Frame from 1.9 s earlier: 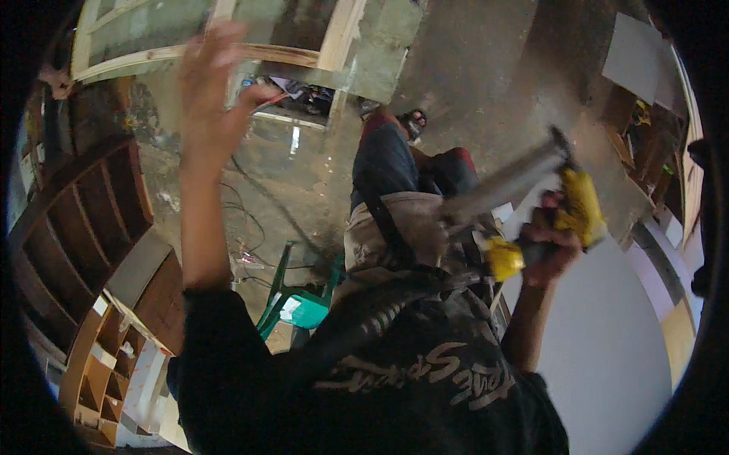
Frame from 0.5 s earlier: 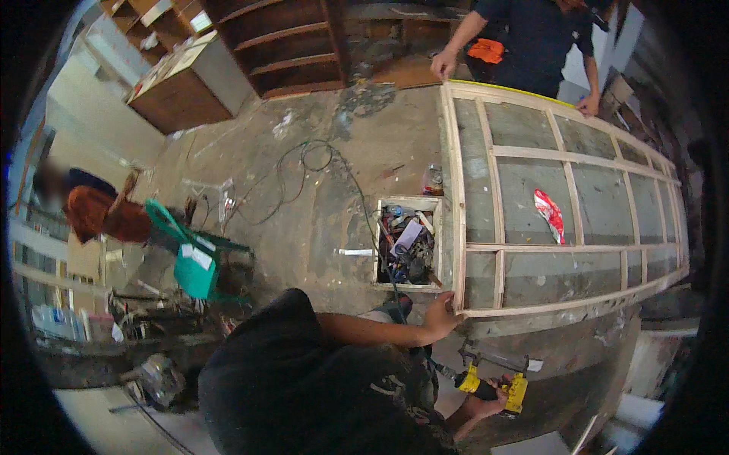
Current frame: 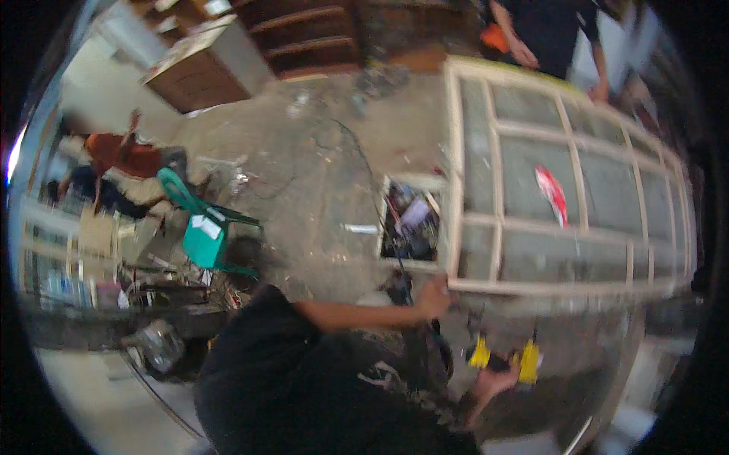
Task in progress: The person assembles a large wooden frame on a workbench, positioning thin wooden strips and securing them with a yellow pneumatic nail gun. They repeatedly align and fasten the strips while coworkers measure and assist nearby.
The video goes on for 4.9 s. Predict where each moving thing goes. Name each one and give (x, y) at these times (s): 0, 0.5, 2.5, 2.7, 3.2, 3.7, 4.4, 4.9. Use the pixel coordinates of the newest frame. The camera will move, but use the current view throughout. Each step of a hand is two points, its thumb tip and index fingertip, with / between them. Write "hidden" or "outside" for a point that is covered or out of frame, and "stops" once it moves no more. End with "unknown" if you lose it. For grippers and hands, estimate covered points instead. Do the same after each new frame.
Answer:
yellow pneumatic nail gun: (518, 362) (512, 361) (464, 353) (465, 354) (469, 348) (420, 421) (380, 378) (385, 346)
left hand: (454, 295)/(446, 277) (437, 281)/(454, 272) (480, 281)/(492, 286) (479, 285)/(499, 291) (480, 283)/(509, 284) (481, 285)/(503, 283) (477, 135)/(495, 126) (476, 121)/(486, 116)
right hand: (512, 358)/(518, 347) (506, 361)/(518, 349) (450, 355)/(460, 336) (452, 358)/(461, 340) (456, 354)/(465, 337) (417, 427)/(432, 418) (374, 397)/(381, 396) (376, 357)/(381, 363)

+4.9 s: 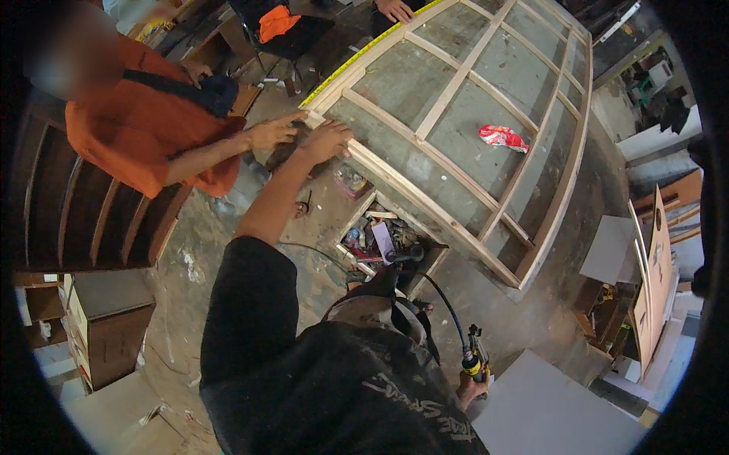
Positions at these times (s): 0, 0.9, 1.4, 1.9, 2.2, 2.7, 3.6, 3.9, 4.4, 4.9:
yellow pneumatic nail gun: (476, 358) (468, 359) (464, 357) (453, 341) (454, 335) (464, 353) (511, 364) (555, 360) (598, 316) (632, 217)
left hand: (347, 156)/(350, 140) (350, 154)/(350, 142) (350, 151)/(351, 142) (337, 139)/(344, 133) (338, 142)/(344, 135) (314, 132)/(320, 127) (450, 240)/(460, 234) (439, 236)/(452, 228) (478, 247)/(476, 224) (581, 207)/(577, 194)
right hand: (481, 370)/(486, 368) (478, 369)/(477, 368) (474, 372)/(475, 369) (468, 329)/(469, 325) (469, 323)/(470, 317) (470, 355)/(472, 349) (515, 369)/(516, 359) (557, 363)/(558, 353) (598, 319)/(597, 308) (627, 218)/(626, 213)

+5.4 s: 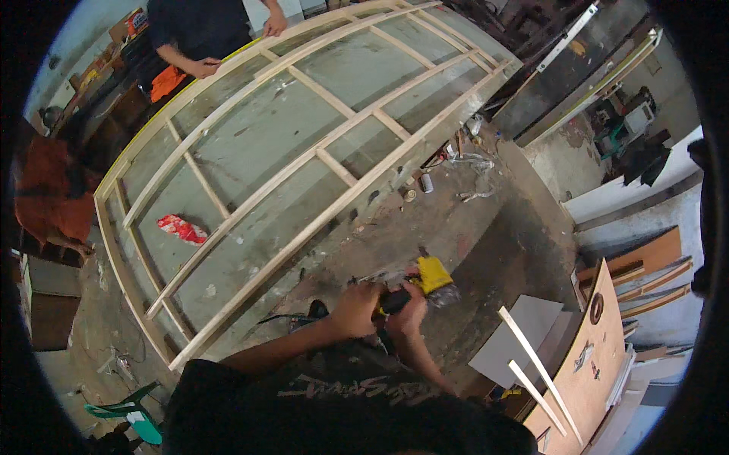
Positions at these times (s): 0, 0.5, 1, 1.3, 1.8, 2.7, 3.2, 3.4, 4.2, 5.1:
yellow pneumatic nail gun: (421, 284) (385, 224) (278, 187) (289, 199) (282, 189) (271, 175) stops
short wooden strip: (376, 19) (376, 19) (376, 19) (355, 24) (353, 16) (410, 133) (460, 184) (463, 170) (480, 65) (491, 23)
left hand: (381, 321)/(381, 293) (375, 270)/(363, 247) (281, 223)/(273, 217) (293, 232)/(280, 221) (285, 222)/(271, 207) (454, 125)/(430, 107) (500, 169)/(496, 171) (493, 154)/(488, 155) (490, 94)/(482, 79) (484, 74)/(478, 69)
right hand: (407, 283)/(404, 286) (376, 249)/(369, 227) (363, 82)/(361, 71) (291, 62)/(282, 43) (307, 31)/(299, 24) (517, 188)/(511, 189) (504, 251)/(506, 252) (487, 257)/(490, 260) (521, 105)/(518, 112) (526, 58)/(524, 60)

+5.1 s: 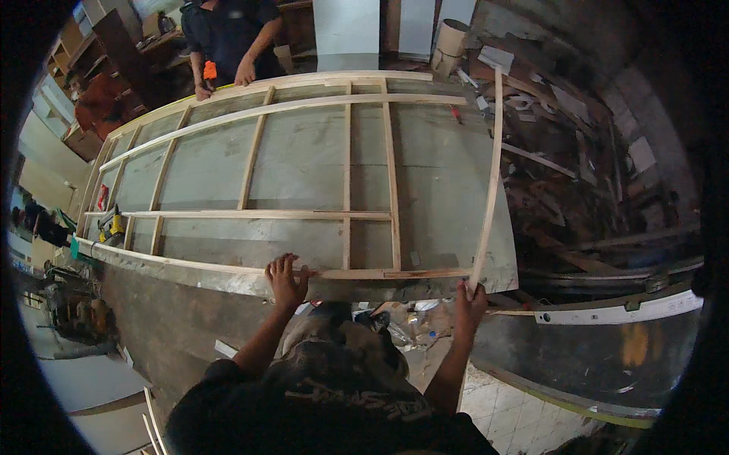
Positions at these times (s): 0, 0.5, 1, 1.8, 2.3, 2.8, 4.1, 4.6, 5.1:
short wooden strip: (496, 176) (511, 185) (582, 184) (501, 125) (468, 128) (453, 152) (306, 201) (318, 190) (195, 145)
long wooden strip: (245, 114) (247, 127) (262, 132) (258, 146) (244, 149) (246, 139) stops
left hand: (305, 267)/(295, 254) (310, 127)/(307, 104) (330, 120)/(325, 115) (304, 152)/(299, 145) (300, 152)/(294, 148) (370, 247)/(366, 227) (367, 277)/(370, 267) (367, 278)/(373, 268) (369, 269)/(375, 258)
right hand: (458, 284)/(464, 283) (431, 315)/(433, 321) (463, 303)/(466, 304) (459, 298)/(465, 299) (436, 280)/(439, 287) (447, 248)/(452, 253) (407, 284)/(417, 277) (408, 274)/(418, 273) (306, 218)/(311, 231)

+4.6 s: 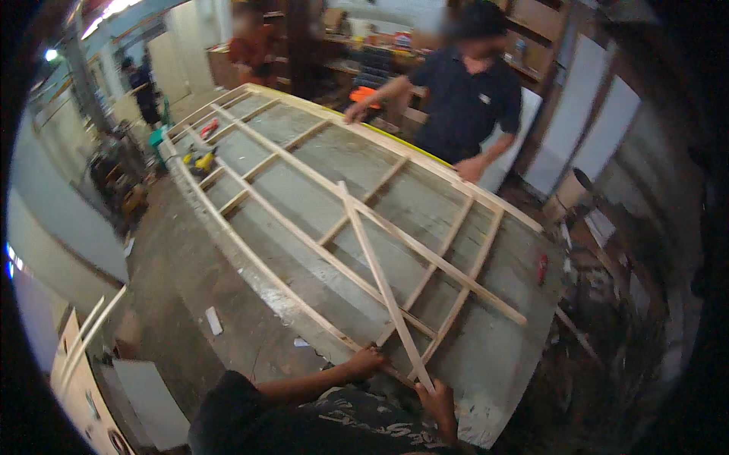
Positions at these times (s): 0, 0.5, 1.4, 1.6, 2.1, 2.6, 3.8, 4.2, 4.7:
short wooden strip: (382, 279) (307, 183) (344, 257) (346, 263) (346, 259) (421, 246) (467, 289) (472, 284) (476, 304)
long wooden strip: (337, 190) (337, 190) (337, 190) (337, 190) (337, 190) (337, 190) (337, 190) (337, 190) (349, 211)
left hand: (377, 369)/(388, 364) (383, 363)/(393, 357) (371, 369)/(379, 361) (376, 369)/(384, 361) (375, 370)/(384, 362) (372, 371)/(384, 361) (383, 371)/(388, 356) (426, 294)/(434, 272) (439, 289)/(447, 282)
right hand: (418, 385)/(426, 387) (368, 304)/(363, 314) (368, 353)/(377, 353) (372, 358)/(383, 359) (376, 357)/(386, 358) (399, 361)/(406, 361) (421, 366)/(419, 373) (423, 365)/(418, 370) (442, 375)/(435, 378)

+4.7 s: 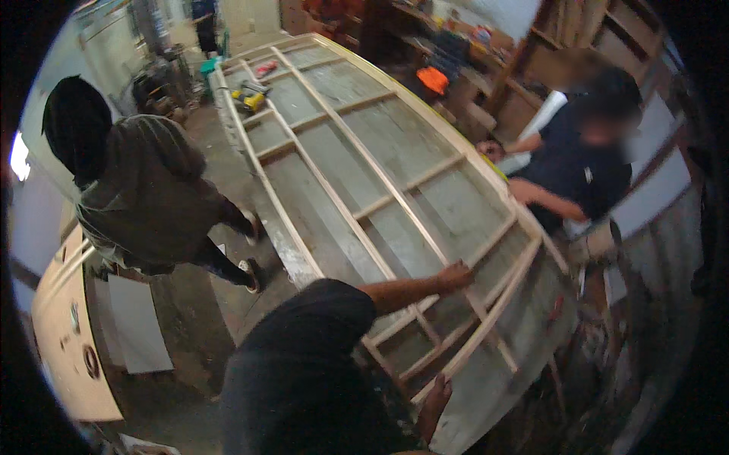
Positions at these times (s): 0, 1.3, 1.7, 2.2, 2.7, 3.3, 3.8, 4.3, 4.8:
short wooden strip: (494, 313) (493, 310) (483, 308) (480, 307) stops
long wooden strip: (387, 184) (335, 242) (334, 254) (338, 254) (339, 254) (350, 251) (357, 242) (361, 245) (370, 253)
left hand: (460, 286)/(469, 281) (365, 348)/(366, 331) (360, 352)/(364, 337) (361, 353)/(367, 338) (361, 356)/(367, 341) (373, 352)/(377, 340) (376, 346)/(385, 336) (376, 345)/(388, 334) (422, 358)/(426, 337)
right hand: (442, 376)/(434, 376) (445, 359)/(443, 374) (425, 359)/(428, 368) (425, 354)/(431, 362) (417, 360)/(423, 359) (418, 360)/(427, 360) (451, 318)/(474, 316) (454, 320)/(473, 318) (436, 345)/(449, 346)

